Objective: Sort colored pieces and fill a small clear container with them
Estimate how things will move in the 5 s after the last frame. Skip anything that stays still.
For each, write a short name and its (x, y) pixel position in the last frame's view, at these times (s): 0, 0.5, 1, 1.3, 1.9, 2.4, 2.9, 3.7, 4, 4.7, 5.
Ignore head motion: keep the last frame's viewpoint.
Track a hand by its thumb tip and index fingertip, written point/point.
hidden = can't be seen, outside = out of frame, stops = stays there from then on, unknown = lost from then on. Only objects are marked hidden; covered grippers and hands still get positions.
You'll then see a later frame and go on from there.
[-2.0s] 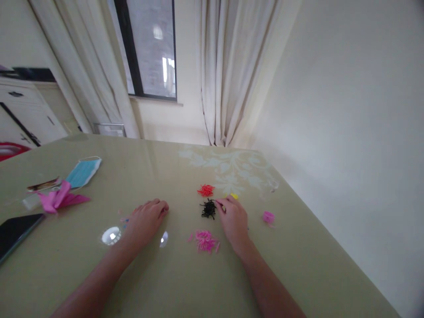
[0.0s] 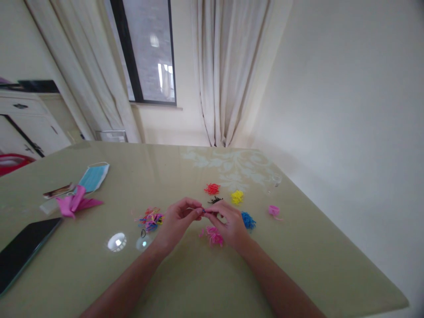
small blue rubber band: (203, 213) (208, 206) (226, 197) (241, 206) hidden hidden hidden hidden hidden hidden hidden
small yellow rubber band: hidden hidden hidden hidden hidden (203, 208) (205, 215) (207, 210) (209, 214) stops
left hand: (203, 209)/(200, 207) (192, 204)/(193, 203) (164, 213)/(165, 215) (167, 207)/(168, 211) (180, 198)/(184, 198) (202, 210)/(200, 204) (206, 216)/(206, 213) (205, 212)/(205, 212) (207, 215)/(206, 216) stops
right hand: (206, 214)/(204, 213) (214, 205)/(210, 209) (231, 197)/(230, 201) (243, 205)/(243, 207) (247, 212)/(245, 211) (210, 213)/(209, 206) (207, 214)/(204, 217) (212, 211)/(208, 211) (215, 212)/(212, 217) stops

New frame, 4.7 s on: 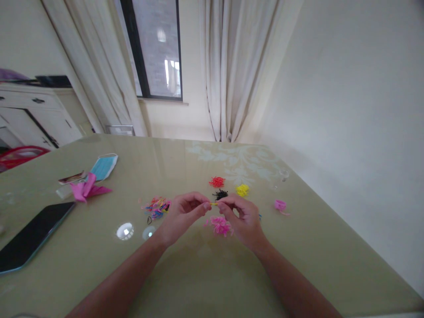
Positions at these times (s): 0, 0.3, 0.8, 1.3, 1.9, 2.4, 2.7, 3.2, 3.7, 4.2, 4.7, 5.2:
small yellow rubber band: (213, 204) (214, 205) (214, 204) (220, 198) (243, 188) hidden hidden hidden hidden hidden hidden hidden
small pink rubber band: hidden hidden hidden hidden hidden hidden (208, 197) (212, 202) (212, 202) (213, 203) (218, 207) (218, 218)
left hand: (213, 205)/(209, 208) (212, 206)/(209, 206) (212, 207)/(210, 206) (203, 197)/(203, 199) (171, 196)/(169, 202) (183, 189)/(185, 191) (205, 200)/(205, 198) (211, 205)/(210, 203) (210, 202)/(210, 203) (211, 203)/(212, 206) (192, 196)/(192, 199) (174, 199)/(176, 200)
right hand: (220, 204)/(216, 207) (220, 204)/(216, 206) (220, 205)/(216, 205) (227, 197)/(223, 196) (247, 186)/(244, 186) (221, 196)/(217, 196) (212, 204)/(209, 199) (215, 200)/(213, 202) (215, 203)/(213, 203) (217, 201)/(215, 203) (222, 203)/(220, 207) (219, 216)/(219, 222)

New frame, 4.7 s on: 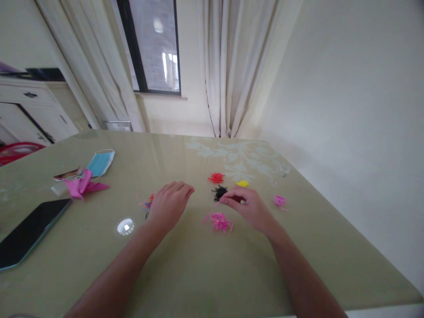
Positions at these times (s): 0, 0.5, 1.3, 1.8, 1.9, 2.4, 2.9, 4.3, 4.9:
small pink rubber band: (217, 203) (217, 214) hidden hidden hidden hidden hidden hidden hidden
left hand: (191, 193)/(191, 195) (173, 195)/(175, 196) (211, 203)/(209, 203) (210, 201)/(209, 200) (210, 200)/(209, 199) (210, 200)/(209, 198) (171, 196)/(173, 197) (205, 194)/(204, 195) (213, 199)/(209, 199)
right hand: (221, 199)/(219, 203) (219, 212)/(218, 218) (212, 201)/(211, 202) (217, 199)/(214, 198) (216, 199)/(214, 199) (216, 200)/(214, 204) (216, 208)/(213, 210) (212, 203)/(211, 197) (211, 208)/(208, 198)

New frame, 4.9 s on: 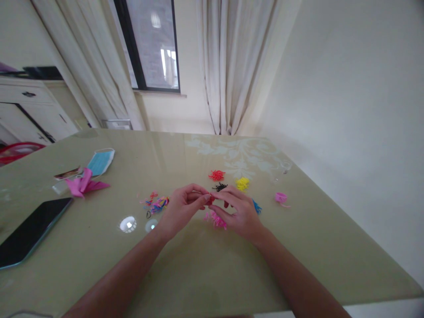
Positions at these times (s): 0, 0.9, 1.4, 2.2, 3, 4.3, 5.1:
small red rubber band: (211, 200) (213, 196) (217, 190) hidden hidden hidden hidden
small pink rubber band: hidden hidden hidden hidden (207, 190) (209, 191) (218, 211)
left hand: (214, 197)/(209, 197) (211, 196)/(212, 197) (191, 193)/(192, 189) (188, 187)/(193, 188) (206, 192)/(204, 189) (205, 192)/(204, 189) (174, 188)/(174, 193)
right hand: (211, 205)/(209, 195) (217, 198)/(213, 196) (221, 189)/(219, 190) (227, 174)/(224, 173) (209, 194)/(207, 191) (214, 191)/(211, 191) (221, 210)/(218, 213)

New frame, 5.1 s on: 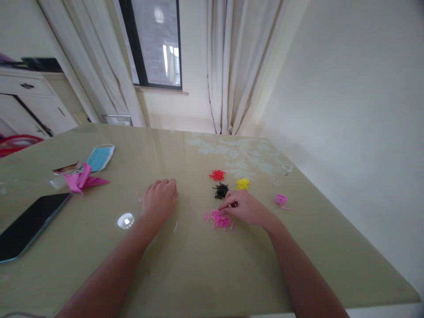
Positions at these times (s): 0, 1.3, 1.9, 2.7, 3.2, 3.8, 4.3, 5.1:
small light pink rubber band: hidden (219, 196) (224, 195) (215, 211) hidden hidden hidden hidden
small orange-red rubber band: hidden hidden hidden (209, 191) (215, 198) (220, 202) (225, 178) hidden
left hand: (174, 187)/(174, 192) (183, 192)/(183, 192) (167, 194)/(173, 197) (209, 193)/(207, 193) (213, 200)/(211, 199) (214, 203)/(214, 203) (170, 193)/(170, 193) (183, 186)/(184, 190)
right hand: (221, 210)/(218, 213) (222, 198)/(222, 191) (227, 196)/(226, 190) (217, 210)/(214, 211) (217, 200)/(216, 199) (226, 201)/(222, 200) (228, 176)/(226, 178) (231, 179)/(227, 181)

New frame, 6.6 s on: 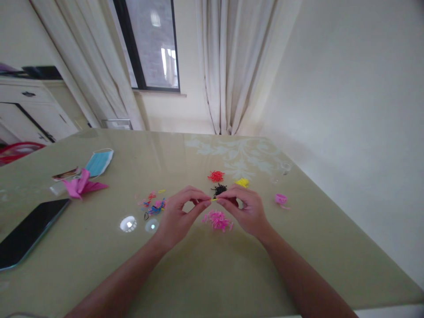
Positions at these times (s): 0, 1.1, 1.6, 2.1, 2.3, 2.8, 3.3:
small yellow rubber band: (213, 201) (242, 182) hidden hidden hidden hidden hidden
small yellow rubber band: (162, 191) hidden hidden (204, 192) (210, 198) (211, 199) (213, 202)
left hand: (208, 202)/(209, 201) (160, 186)/(162, 188) (171, 182)/(173, 183) (200, 193)/(200, 191) (206, 200)/(209, 198) (208, 200)/(209, 199) (209, 202)/(210, 203)
right hand: (218, 200)/(217, 200) (245, 181)/(243, 182) (242, 176)/(241, 179) (212, 197)/(212, 194) (209, 201)/(208, 202) (214, 198)/(211, 204) (215, 200)/(215, 212)

